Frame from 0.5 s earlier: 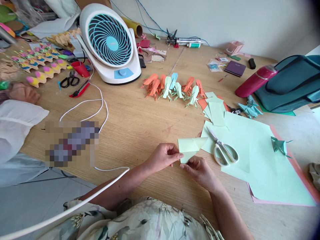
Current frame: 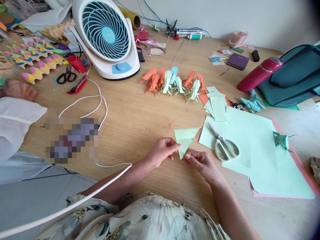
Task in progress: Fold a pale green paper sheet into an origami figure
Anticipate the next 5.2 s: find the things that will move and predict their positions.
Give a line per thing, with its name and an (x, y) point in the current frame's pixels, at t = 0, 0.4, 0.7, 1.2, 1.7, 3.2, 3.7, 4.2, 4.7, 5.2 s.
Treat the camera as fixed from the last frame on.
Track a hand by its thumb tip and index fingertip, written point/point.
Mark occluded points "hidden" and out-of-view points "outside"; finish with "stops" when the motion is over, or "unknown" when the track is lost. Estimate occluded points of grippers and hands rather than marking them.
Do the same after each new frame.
pale green folded paper: (186, 140) (186, 141) (186, 140) (185, 140) (185, 141) (191, 144) (192, 146) (194, 147) (197, 153) (197, 154)
left hand: (184, 146)/(175, 150) (186, 147)/(176, 151) (185, 146)/(176, 151) (184, 145)/(176, 152) (185, 145)/(176, 151) (188, 152)/(179, 155) (188, 154)/(179, 155) (185, 152)/(182, 154) (184, 153)/(183, 156) (181, 152)/(181, 159)
right hand: (185, 155)/(184, 165) (183, 155)/(184, 164) (184, 155)/(184, 164) (184, 154)/(185, 165) (184, 154)/(185, 164) (180, 159)/(188, 164) (181, 157)/(188, 163) (181, 158)/(185, 162) (185, 158)/(186, 158) (185, 158)/(189, 159)

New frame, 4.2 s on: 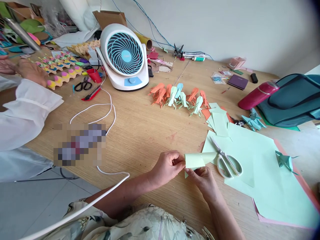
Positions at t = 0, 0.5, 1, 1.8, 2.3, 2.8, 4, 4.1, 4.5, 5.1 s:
pale green folded paper: (197, 161) (199, 166) (199, 167) (199, 168) stops

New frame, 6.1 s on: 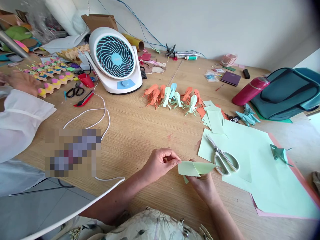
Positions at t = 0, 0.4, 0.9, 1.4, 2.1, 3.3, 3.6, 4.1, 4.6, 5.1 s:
pale green folded paper: (193, 169) (190, 167) (189, 165) (182, 150) (182, 147) (178, 149) (179, 153) (176, 153) (175, 153) (177, 154)
left hand: (181, 161)/(179, 165) (179, 160)/(178, 164) (179, 159)/(177, 165) (173, 146)/(170, 152) (172, 144)/(169, 152) (183, 159)/(178, 166) (187, 164)/(179, 168) (183, 164)/(174, 164) stops
right hand: (183, 171)/(189, 176) (183, 172)/(189, 180) (181, 173)/(189, 178) (190, 163)/(188, 173) (189, 163)/(189, 170) (186, 165)/(186, 172) (187, 164)/(189, 171) (184, 166)/(189, 174) stops

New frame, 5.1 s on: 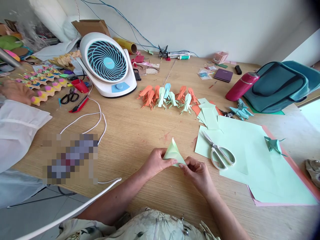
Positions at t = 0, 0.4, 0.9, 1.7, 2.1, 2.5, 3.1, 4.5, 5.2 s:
pale green folded paper: (174, 153) (175, 155) (176, 156) (179, 156) (180, 156) (180, 156) (181, 156) (178, 157) (176, 154)
left hand: (177, 161)/(171, 162) (179, 163)/(174, 163) (179, 163)/(174, 163) (176, 160)/(174, 149) (179, 163)/(172, 165) (177, 164)/(169, 166) (176, 162)/(171, 163) (177, 161)/(169, 162) (176, 156)/(169, 161)

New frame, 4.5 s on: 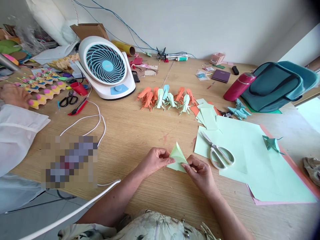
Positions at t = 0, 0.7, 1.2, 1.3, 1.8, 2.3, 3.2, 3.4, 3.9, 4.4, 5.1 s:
pale green folded paper: (178, 158) (176, 155) (180, 161) (180, 162) (179, 162) (180, 166) (179, 169) (179, 169) (179, 171) stops
left hand: (177, 161)/(168, 163) (175, 157)/(169, 161) (182, 165)/(173, 169) (182, 164)/(174, 169) (180, 162)/(173, 167) (180, 162)/(173, 166) (179, 163)/(175, 166) (179, 162)/(174, 166) (181, 164)/(176, 166) (181, 162)/(173, 167) (181, 162)/(173, 167)

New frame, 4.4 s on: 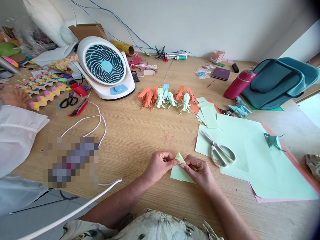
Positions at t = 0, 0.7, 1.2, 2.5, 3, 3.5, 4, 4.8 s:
pale green folded paper: (180, 170) (180, 171) (181, 172) (180, 176) (179, 176) (178, 176) (183, 168) (187, 177)

